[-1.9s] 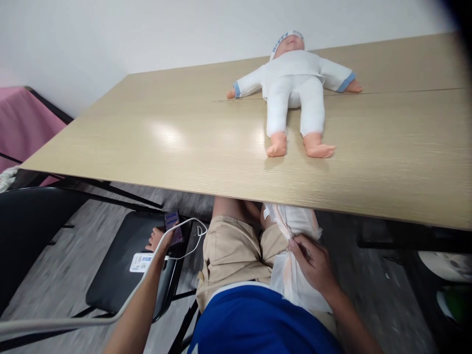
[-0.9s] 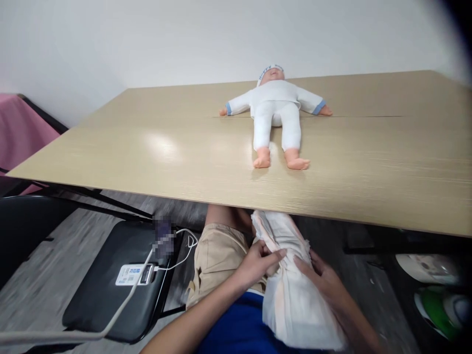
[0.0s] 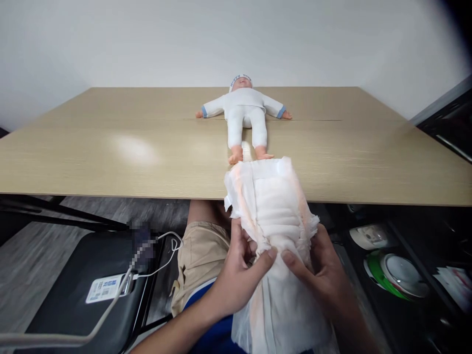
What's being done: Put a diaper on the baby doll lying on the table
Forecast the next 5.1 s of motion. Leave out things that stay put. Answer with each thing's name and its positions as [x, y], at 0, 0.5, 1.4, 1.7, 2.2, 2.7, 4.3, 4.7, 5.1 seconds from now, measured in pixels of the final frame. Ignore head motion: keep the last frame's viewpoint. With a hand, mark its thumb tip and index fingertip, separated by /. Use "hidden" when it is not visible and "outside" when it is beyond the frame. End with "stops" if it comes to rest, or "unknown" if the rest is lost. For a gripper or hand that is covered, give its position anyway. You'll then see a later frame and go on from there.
white disposable diaper: [279, 246] [259, 229] [254, 218] [254, 212] [250, 195] [249, 195] hidden [233, 109] [233, 109]
baby doll in white outfit: [246, 109] [246, 109] [246, 109] [246, 109] [246, 109] [246, 109] [233, 89] [236, 91] [238, 102]
left hand: [275, 247]/[252, 210] [254, 221]/[231, 202] [244, 213]/[226, 205] [246, 214]/[229, 213] [221, 163]/[222, 161] [232, 158]/[263, 150] [256, 85]/[264, 68] [250, 114]/[259, 98] [217, 147]/[233, 137]
right hand: [282, 249]/[290, 222] [261, 224]/[277, 200] [281, 205]/[285, 209] [247, 197]/[244, 175] [242, 193]/[236, 175] [243, 189]/[235, 174] unknown

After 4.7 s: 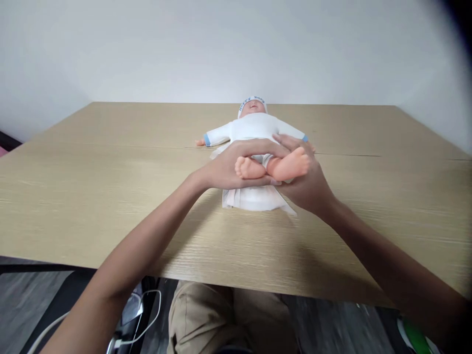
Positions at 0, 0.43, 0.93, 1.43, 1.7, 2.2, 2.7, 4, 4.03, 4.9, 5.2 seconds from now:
white disposable diaper: [254, 193] [254, 193] [254, 193] [256, 186] [259, 183] [261, 141] [255, 157] [262, 172] [262, 171] [268, 166] [257, 168]
baby doll in white outfit: [257, 140] [256, 144] [256, 144] [255, 162] stops
left hand: [279, 186]/[294, 162] [226, 202]/[248, 192] [219, 200]/[244, 191] [218, 199]/[244, 194] [229, 201]/[246, 181] [247, 119]/[245, 130] [241, 138]/[239, 151] [283, 169]/[276, 148] [283, 169]/[277, 148] [269, 154]/[269, 133] [229, 158]/[230, 151]

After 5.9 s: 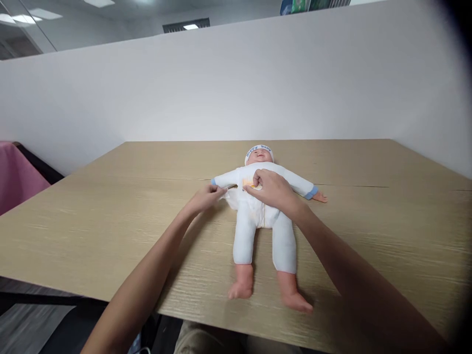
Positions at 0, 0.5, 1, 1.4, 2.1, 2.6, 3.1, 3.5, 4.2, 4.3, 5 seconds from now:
white disposable diaper: [257, 205] [260, 204] [261, 202] [268, 203] [267, 206] [266, 207] [266, 207] [267, 208] [267, 208] [267, 208] [269, 202]
left hand: [230, 189]/[216, 198] [247, 173]/[245, 178] [248, 177]/[243, 179] [258, 205]/[255, 210] [265, 228]/[256, 223] [261, 227]/[257, 223] [262, 225]/[249, 210] [262, 221]/[253, 221] [256, 213]/[252, 213] [254, 213]/[249, 213] [239, 186]/[233, 173]
right hand: [247, 186]/[257, 186] [250, 179]/[258, 186] [259, 176]/[260, 169] [260, 231]/[266, 230] [271, 231]/[275, 229] [268, 233]/[270, 227] [269, 224]/[283, 217] [274, 224]/[278, 226] [278, 220]/[284, 219] [280, 222]/[284, 219] [291, 189]/[300, 175]

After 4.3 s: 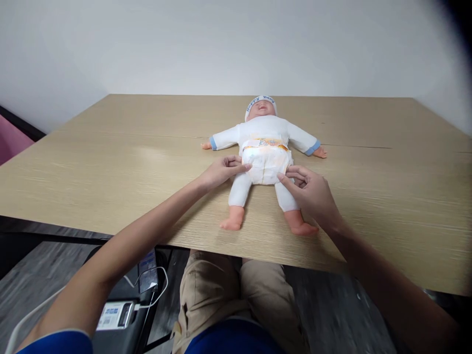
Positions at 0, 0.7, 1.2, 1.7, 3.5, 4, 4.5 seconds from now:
white disposable diaper: [265, 162] [267, 162] [300, 200] outside outside outside outside
baby doll in white outfit: [264, 147] [265, 148] [290, 176] outside outside stops
left hand: [253, 166]/[248, 167] [237, 145]/[232, 130] [242, 168]/[230, 155] outside/[212, 337] unknown
right hand: [278, 175]/[281, 173] [291, 148]/[302, 133] [316, 158]/[316, 152] [311, 329]/[290, 302] [245, 324]/[258, 342] stops

